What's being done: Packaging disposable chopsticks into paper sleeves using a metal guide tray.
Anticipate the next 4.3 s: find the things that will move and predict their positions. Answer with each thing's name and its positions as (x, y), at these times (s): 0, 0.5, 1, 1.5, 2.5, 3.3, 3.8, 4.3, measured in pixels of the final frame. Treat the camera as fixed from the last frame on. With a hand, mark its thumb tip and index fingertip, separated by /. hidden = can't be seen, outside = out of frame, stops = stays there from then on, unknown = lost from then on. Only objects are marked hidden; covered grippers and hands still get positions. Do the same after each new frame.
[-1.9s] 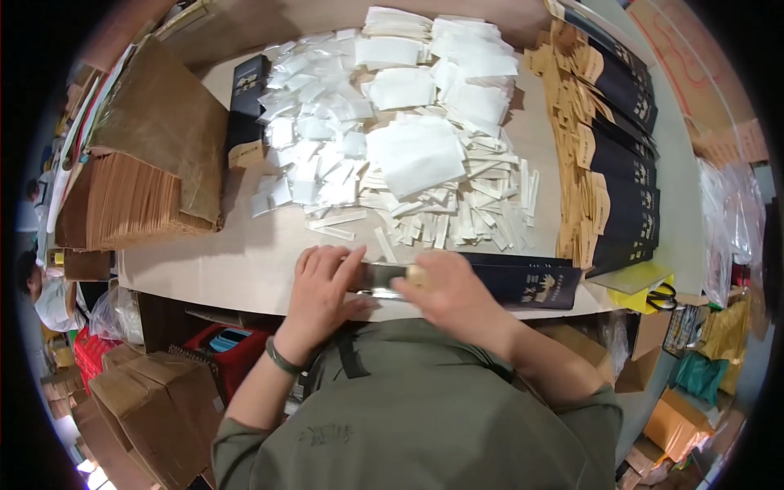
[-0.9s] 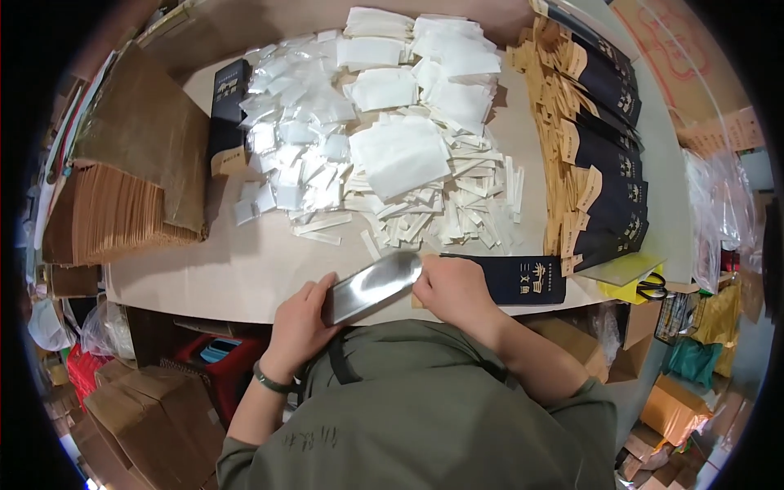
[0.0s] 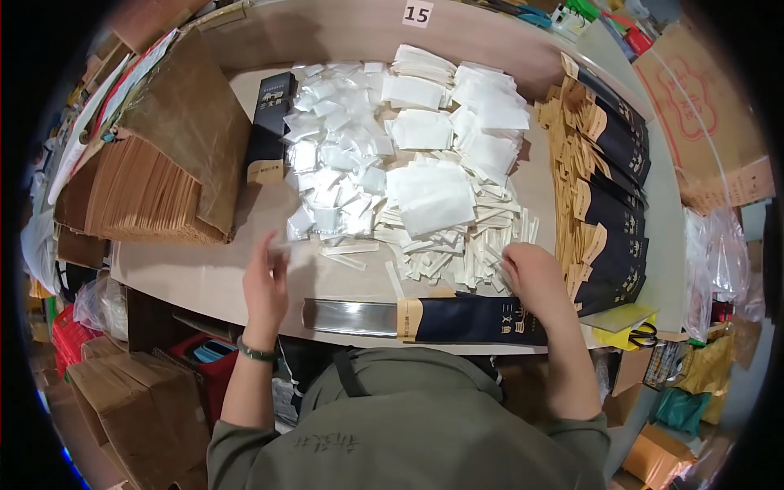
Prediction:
metal guide tray: (355, 317) (355, 317) (355, 317) (355, 317) (382, 273) (386, 329) (343, 314) (343, 314)
navy paper sleeve with tan flap: hidden hidden hidden hidden (497, 328) (499, 319) (472, 323) (472, 323)
small clear plastic packet: hidden hidden hidden hidden hidden (298, 227) (301, 224) (340, 308)
white folded napkin: (435, 198) (428, 196) (350, 317) (359, 314) hidden hidden hidden hidden
left hand: (283, 265)/(285, 245) (267, 262)/(265, 236) (167, 189)/(168, 180) (278, 326)/(278, 325) (367, 323)/(350, 301) (354, 354)/(356, 308) (306, 241)/(301, 217) (339, 308)/(326, 314)
right hand: (501, 260)/(510, 259) (449, 224)/(451, 220) (371, 313)/(374, 311) (408, 343)/(412, 325) (517, 271)/(531, 261) (413, 319)/(422, 320) (511, 262)/(509, 254) (512, 262)/(514, 255)

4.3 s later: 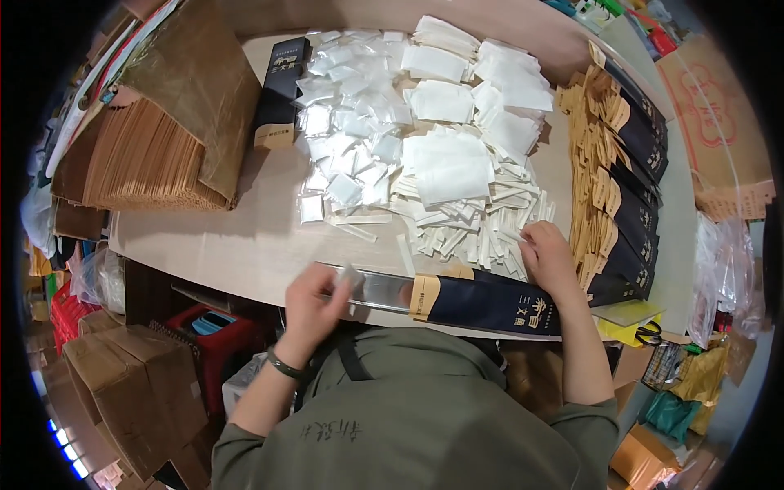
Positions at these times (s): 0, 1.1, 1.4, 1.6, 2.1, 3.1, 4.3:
metal guide tray: (374, 289) (374, 289) (374, 289) (374, 289) (374, 289) (434, 284) (387, 290)
navy paper sleeve with tan flap: hidden hidden hidden hidden hidden (522, 306) (507, 301)
pair of wooden chopsticks: hidden hidden (136, 151) (311, 273) (380, 268) hidden hidden
white folded napkin: (451, 167) (375, 259) (358, 283) (362, 280) hidden hidden hidden
left hand: (345, 279)/(332, 285) (181, 150)/(182, 139) (152, 207)/(159, 205) (257, 278)/(260, 280) (364, 276)/(365, 260) (382, 321)/(387, 289) (358, 292)/(350, 255)
right hand: (526, 243)/(527, 237) (399, 270)/(406, 264) (377, 290)/(380, 288) (382, 304)/(393, 292) (405, 311)/(412, 286) (441, 303)/(455, 295) (611, 220)/(618, 209)

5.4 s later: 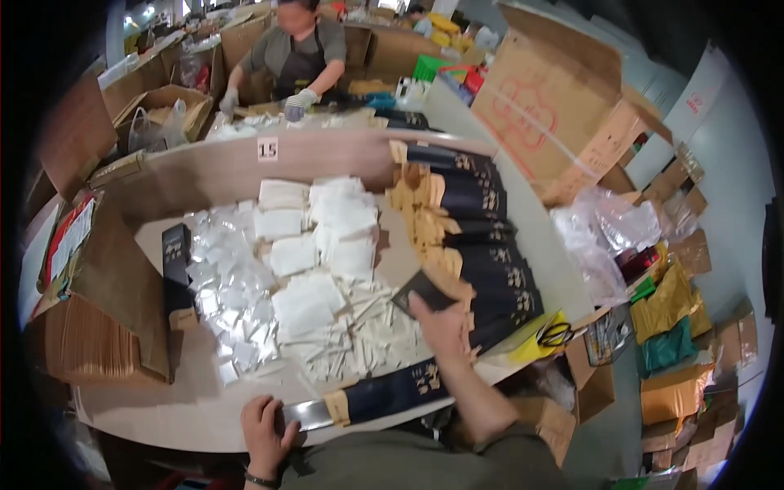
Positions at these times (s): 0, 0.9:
bunch of navy paper sleeves: (431, 292) (549, 422)
left hand: (292, 430)/(275, 410) (281, 416)/(267, 393)
right hand: (405, 298)/(427, 270) (522, 427)/(537, 410)

